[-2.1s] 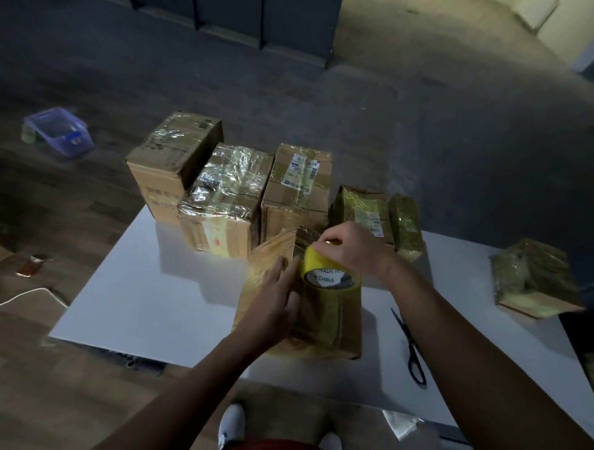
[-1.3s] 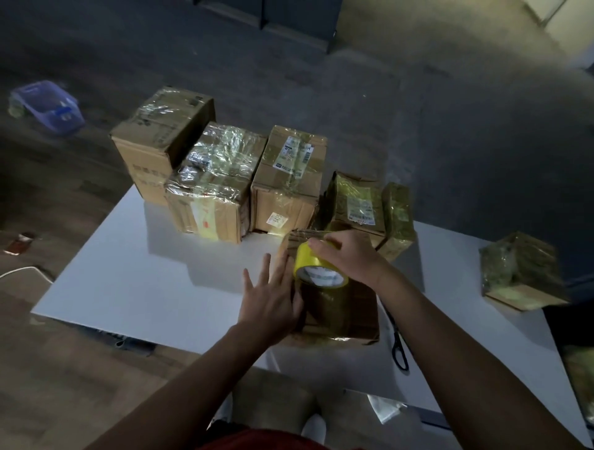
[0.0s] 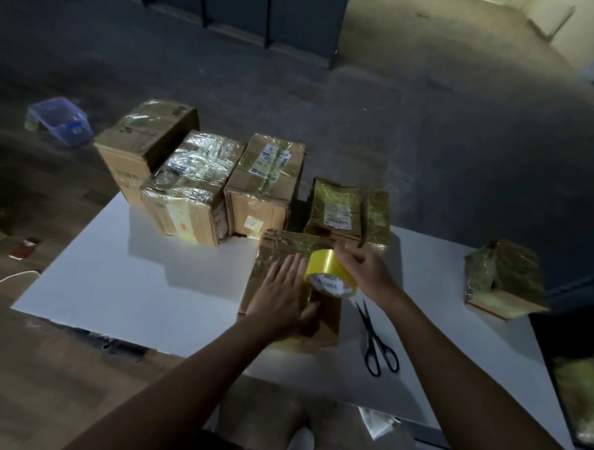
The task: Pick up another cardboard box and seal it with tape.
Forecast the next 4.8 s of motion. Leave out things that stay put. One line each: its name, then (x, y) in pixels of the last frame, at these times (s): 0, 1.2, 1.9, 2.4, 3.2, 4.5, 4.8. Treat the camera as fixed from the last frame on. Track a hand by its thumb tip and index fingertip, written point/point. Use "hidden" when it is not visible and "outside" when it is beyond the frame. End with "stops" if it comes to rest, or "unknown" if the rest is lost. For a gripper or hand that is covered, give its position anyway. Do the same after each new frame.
creased brown cardboard box: (292, 289) (280, 286) (265, 279) (261, 280) (239, 285) (246, 282) (251, 282)
yellow tape roll: (330, 274) (352, 296) (335, 282) (296, 251) (244, 244) (301, 250) (340, 273)
left hand: (321, 300)/(306, 256) (330, 312)/(327, 269) (309, 294)/(318, 253) (259, 272)/(262, 230) (232, 268)/(222, 225) (289, 283)/(273, 241) (292, 283)/(275, 241)
right hand: (335, 247)/(334, 266) (347, 272)/(367, 294) (329, 252)/(340, 278) (284, 223)/(291, 239) (239, 219)/(262, 239) (307, 228)/(316, 248) (330, 250)/(347, 268)

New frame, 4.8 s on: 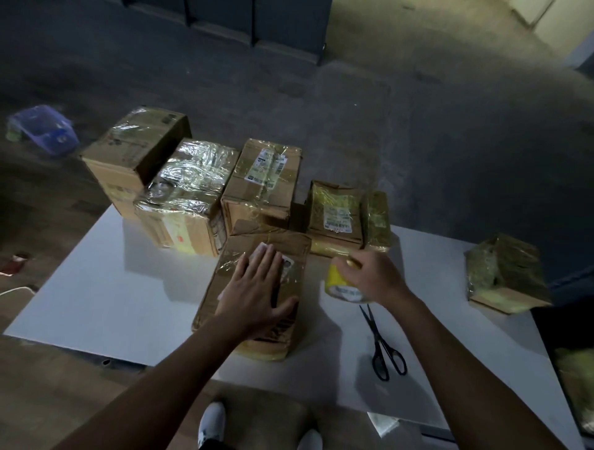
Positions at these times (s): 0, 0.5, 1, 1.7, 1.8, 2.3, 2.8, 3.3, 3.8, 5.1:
creased brown cardboard box: (255, 295) (264, 286) (269, 297) (293, 318) (294, 318) (295, 311) (297, 308) (291, 306) (294, 307) (285, 307)
yellow tape roll: (345, 281) (331, 297) (327, 277) (295, 278) (300, 278) (317, 281) (352, 289) (347, 285) (372, 311) (311, 268)
left hand: (298, 295)/(277, 251) (310, 291)/(297, 250) (290, 279)/(275, 242) (276, 299)/(272, 261) (275, 300)/(271, 262) (286, 299)/(277, 264) (294, 298)/(278, 278) (330, 310)/(318, 269) (345, 315)/(317, 268) (276, 292)/(289, 246)
right hand: (335, 258)/(353, 275) (320, 281)/(327, 292) (320, 252)/(334, 274) (295, 257)/(297, 262) (297, 254)/(310, 275) (309, 249)/(329, 270) (339, 251)/(360, 273) (353, 260)/(360, 283) (360, 285)/(383, 305) (309, 232)/(319, 255)

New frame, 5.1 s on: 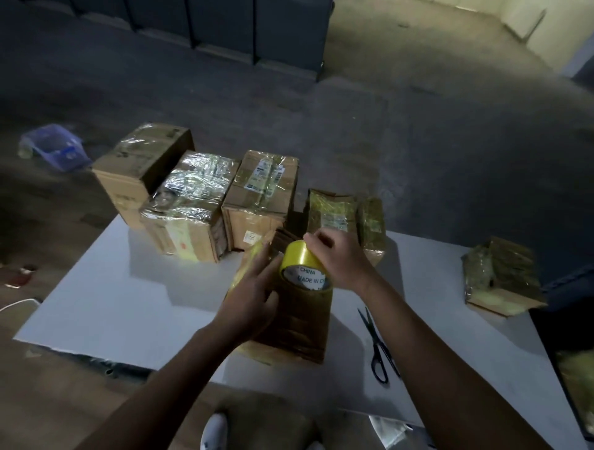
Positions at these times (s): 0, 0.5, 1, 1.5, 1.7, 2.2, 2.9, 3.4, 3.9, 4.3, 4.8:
creased brown cardboard box: (283, 306) (264, 304) (268, 304) (260, 300) (261, 298) (264, 298) (275, 292) (275, 289) (284, 292) (288, 293) (289, 287)
yellow tape roll: (306, 266) (267, 269) (254, 264) (299, 283) (309, 283) (352, 305) (326, 324) (321, 327) (369, 358) stops
black scissors: (378, 345) (378, 345) (378, 345) (378, 345) (378, 345) (378, 345) (378, 345) (378, 345) (379, 342) (379, 343) (366, 326)
left hand: (274, 291)/(287, 248) (248, 292)/(244, 260) (270, 299)/(259, 267) (286, 295)/(280, 253) (306, 304)/(295, 260) (307, 306)/(296, 264) (314, 311)/(316, 273) (318, 324)/(325, 281) (323, 323)/(327, 280) (311, 327)/(323, 283) (289, 313)/(318, 287)
right hand: (304, 234)/(315, 256) (284, 243)/(307, 260) (287, 245)/(304, 270) (312, 255)/(331, 276) (314, 254)/(327, 277) (345, 287)/(363, 303) (336, 310)/(344, 333) (344, 316)/(348, 333) (380, 341)/(381, 341) (381, 354)/(386, 345) (360, 335)/(359, 322)

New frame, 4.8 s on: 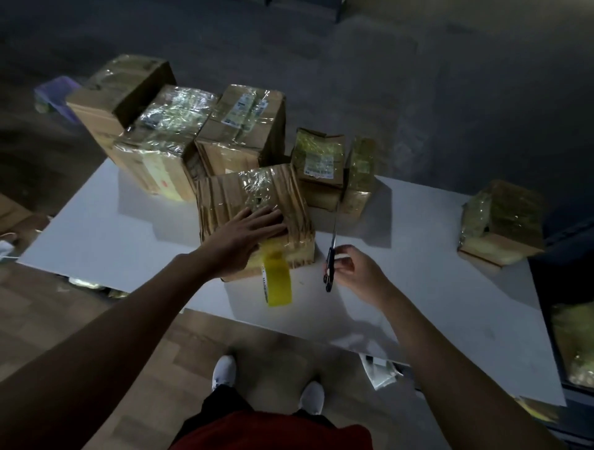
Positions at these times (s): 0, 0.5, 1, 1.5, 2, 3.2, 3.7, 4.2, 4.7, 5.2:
yellow tape roll: (276, 280) (273, 282) (270, 285) (267, 286) (268, 285) (266, 282) (275, 290) (341, 296) (361, 295) (364, 277)
black scissors: (330, 260) (304, 258) (316, 258) (325, 258) (314, 256) (298, 252) (311, 263) (393, 282) (403, 282) (394, 277)
left hand: (256, 246)/(284, 221) (268, 270)/(253, 260) (267, 279)/(250, 253) (264, 279)/(251, 252) (264, 282)/(252, 252) (263, 281)/(251, 249) (272, 287)/(261, 269) (328, 284)/(333, 277) (373, 282)/(356, 279) (351, 264)/(326, 263)
right hand: (327, 270)/(328, 258) (317, 269)/(306, 254) (333, 270)/(320, 252) (340, 267)/(329, 252) (328, 264)/(319, 251) (312, 261)/(305, 249) (322, 275)/(315, 261) (387, 302)/(387, 287) (389, 296)/(401, 305) (390, 292)/(397, 287)

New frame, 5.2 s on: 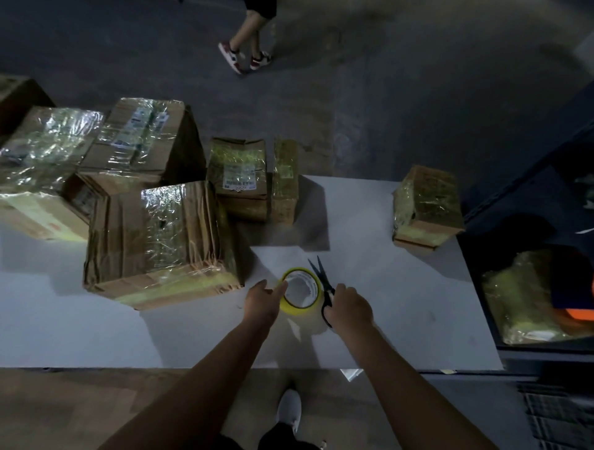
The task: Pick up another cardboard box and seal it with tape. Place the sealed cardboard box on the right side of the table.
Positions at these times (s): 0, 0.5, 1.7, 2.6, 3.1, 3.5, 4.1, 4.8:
creased brown cardboard box: (162, 243) (162, 243) (175, 271) (206, 269) (210, 266) (211, 267) (214, 271) (278, 260)
yellow tape roll: (300, 290) (299, 302) stops
left hand: (286, 279)/(263, 280) (243, 258)/(249, 263) (170, 238)/(141, 238) (162, 237)/(187, 247) (164, 226)/(172, 251) (174, 231)/(175, 250) (159, 228)/(171, 257) (251, 209)/(244, 240)
right hand: (332, 298)/(338, 291) (264, 240)/(264, 252) (170, 246)/(198, 233) (199, 238)/(216, 257) (198, 230)/(230, 249) (175, 234)/(236, 238) (184, 241)/(228, 256) (282, 208)/(293, 236)

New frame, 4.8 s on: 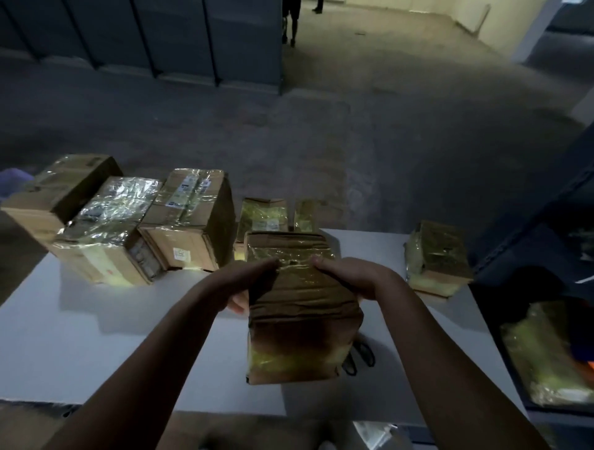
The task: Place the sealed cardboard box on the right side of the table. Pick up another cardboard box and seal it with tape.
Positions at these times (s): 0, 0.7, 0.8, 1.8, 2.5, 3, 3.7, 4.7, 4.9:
creased brown cardboard box: (299, 304) (379, 253) (377, 249) (393, 244) stops
slim cardboard box with green stripe: (307, 216) (307, 216) (307, 216) (304, 221) (310, 239) (317, 250) (270, 315) (236, 326) (238, 332)
left hand: (279, 258)/(271, 285) (382, 237)/(377, 248) (378, 231)/(371, 240) (332, 217)/(332, 211) (300, 235)/(301, 237) (306, 253)/(308, 242) (260, 312)/(249, 308) (206, 338)/(219, 331) (207, 346)/(213, 348)
right hand: (305, 257)/(313, 282) (412, 221)/(428, 226) (408, 227)/(424, 228) (343, 212)/(347, 202) (315, 248)/(318, 249) (313, 238)/(326, 241) (267, 303)/(275, 316) (228, 343)/(254, 322) (234, 345)/(248, 346)

